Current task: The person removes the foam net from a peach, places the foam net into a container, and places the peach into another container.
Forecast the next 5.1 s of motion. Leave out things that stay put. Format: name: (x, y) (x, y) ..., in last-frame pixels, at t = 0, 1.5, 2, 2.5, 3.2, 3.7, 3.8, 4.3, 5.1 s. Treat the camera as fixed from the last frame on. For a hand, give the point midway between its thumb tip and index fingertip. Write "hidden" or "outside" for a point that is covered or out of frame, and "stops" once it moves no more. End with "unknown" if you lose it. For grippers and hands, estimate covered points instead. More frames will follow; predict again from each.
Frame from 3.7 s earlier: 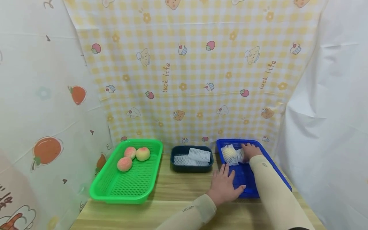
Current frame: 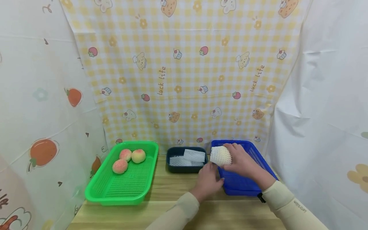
yellow-pink peach: (223, 156) (187, 174) (186, 185) (185, 187) (187, 187) stops
white foam net: (220, 156) (186, 174) (184, 185) (183, 188) (185, 187) stops
left hand: (220, 171) (171, 168) (172, 170) stops
right hand: (221, 157) (186, 176) (184, 187) (184, 190) (185, 188) (189, 183) (190, 182) (193, 184) (187, 186)

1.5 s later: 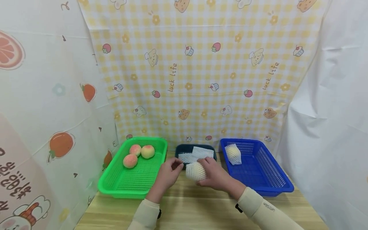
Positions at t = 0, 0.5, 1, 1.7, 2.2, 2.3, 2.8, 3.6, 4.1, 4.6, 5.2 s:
yellow-pink peach: (197, 171) (194, 182) (194, 185) (196, 184) (197, 184) (198, 184) (198, 184) (196, 183) (198, 177) (202, 170) (202, 169)
white foam net: (195, 171) (193, 183) (192, 185) (194, 184) (196, 184) (197, 184) (197, 184) (195, 183) (196, 177) (200, 170) (201, 169)
left hand: (181, 165) (181, 167) (181, 169) (182, 169) (181, 169) (181, 169) (182, 170) (180, 170) (179, 169) (182, 169) (188, 171)
right hand: (195, 173) (193, 184) (193, 187) (194, 185) (198, 180) (199, 179) (202, 182) (195, 184) (196, 178) (200, 170) (200, 170)

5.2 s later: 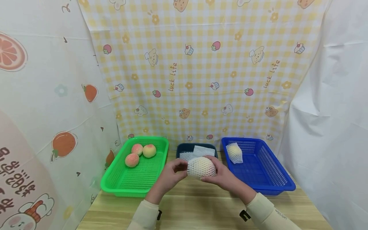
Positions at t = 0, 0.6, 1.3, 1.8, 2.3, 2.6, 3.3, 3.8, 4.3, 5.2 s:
yellow-pink peach: (202, 167) (200, 170) (200, 171) (198, 171) (197, 170) (195, 170) (192, 169) (189, 167) (188, 167) (183, 167)
right hand: (200, 168) (198, 170) (196, 172) (195, 172) (195, 172) (196, 171) (200, 174) (202, 173) (200, 173) (205, 161)

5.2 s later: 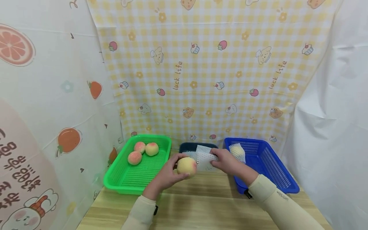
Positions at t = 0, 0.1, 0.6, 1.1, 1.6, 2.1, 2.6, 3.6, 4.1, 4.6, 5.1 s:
yellow-pink peach: (187, 167) (186, 167) (185, 167) (184, 167) (184, 166) (182, 166) (180, 166) (178, 165) (180, 165) (181, 165) (169, 161)
white foam net: (206, 160) (205, 158) (199, 143) (195, 135) (191, 139) (188, 151) (189, 154) (195, 152) stops
left hand: (187, 166) (187, 166) (185, 167) (184, 166) (184, 166) (182, 166) (180, 166) (178, 164) (180, 164) (181, 165) (169, 160)
right hand: (209, 161) (208, 158) (205, 145) (199, 137) (196, 142) (191, 156) (190, 157) (191, 153) (196, 152) (200, 168) (203, 172)

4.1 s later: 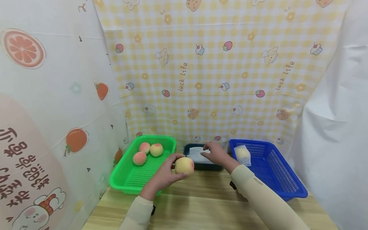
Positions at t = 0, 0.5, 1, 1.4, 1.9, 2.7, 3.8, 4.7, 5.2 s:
yellow-pink peach: (185, 166) (185, 166) (174, 162) (159, 153) (155, 149) (154, 155) (154, 158) stops
left hand: (184, 166) (185, 166) (174, 161) (159, 154) (153, 148) (152, 155) (152, 157) (171, 161) (186, 175)
right hand: (200, 153) (204, 170) (208, 174) (209, 175) (211, 176) (211, 179) (211, 182) (214, 180) (217, 180)

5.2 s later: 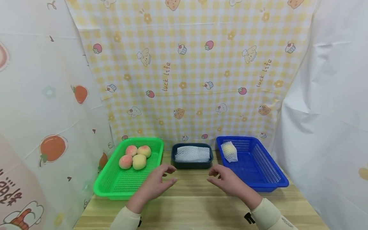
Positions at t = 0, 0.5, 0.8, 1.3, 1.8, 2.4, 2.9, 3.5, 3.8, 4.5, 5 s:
left hand: (174, 176) (185, 173) (198, 172) (216, 173) (229, 175) (232, 174) stops
right hand: (206, 178) (214, 172) (224, 169) (232, 167) (236, 169) (236, 168) (235, 165) (234, 156) (232, 152) (229, 146) (226, 152)

